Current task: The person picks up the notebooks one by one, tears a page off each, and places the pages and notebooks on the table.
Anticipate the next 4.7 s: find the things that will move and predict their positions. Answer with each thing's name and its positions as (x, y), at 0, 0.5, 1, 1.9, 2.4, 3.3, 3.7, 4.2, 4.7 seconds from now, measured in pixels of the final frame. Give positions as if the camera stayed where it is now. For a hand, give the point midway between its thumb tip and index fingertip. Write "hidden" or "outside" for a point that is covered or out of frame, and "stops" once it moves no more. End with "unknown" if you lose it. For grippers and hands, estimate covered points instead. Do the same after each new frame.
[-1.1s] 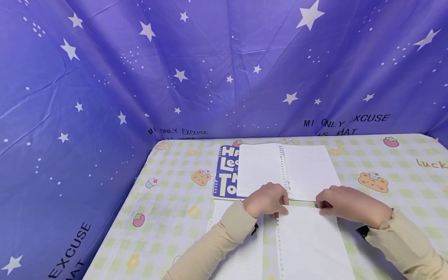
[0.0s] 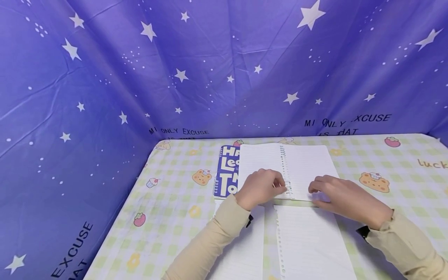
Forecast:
left hand: (291, 190) (272, 169) (253, 160) (248, 161) (247, 162) (248, 161) (251, 158) (256, 153) (265, 151)
right hand: (318, 200) (303, 191) (283, 188) (281, 191) (280, 187) (280, 189) (280, 187) (280, 184) (279, 179)

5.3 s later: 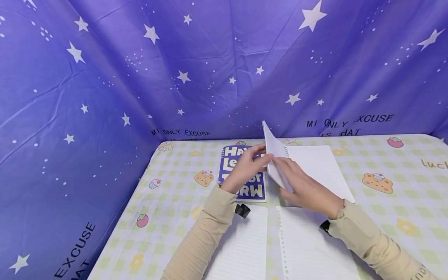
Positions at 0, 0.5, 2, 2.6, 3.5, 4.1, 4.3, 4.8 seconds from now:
pale lavender spiral notebook: (300, 165) (302, 164) (303, 163) (304, 162) (309, 162) (311, 163) (312, 163) (316, 163)
left hand: (278, 149) (283, 149) (300, 162) (305, 168) (308, 177) (309, 182) (310, 183) (311, 186)
right hand: (283, 172) (286, 168) (302, 155) (310, 150) (320, 147) (329, 147) (331, 147) (338, 150)

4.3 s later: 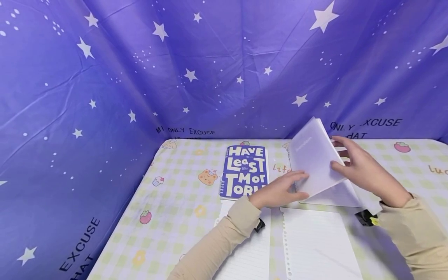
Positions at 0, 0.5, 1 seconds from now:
right hand: (338, 150) (344, 152) (352, 156)

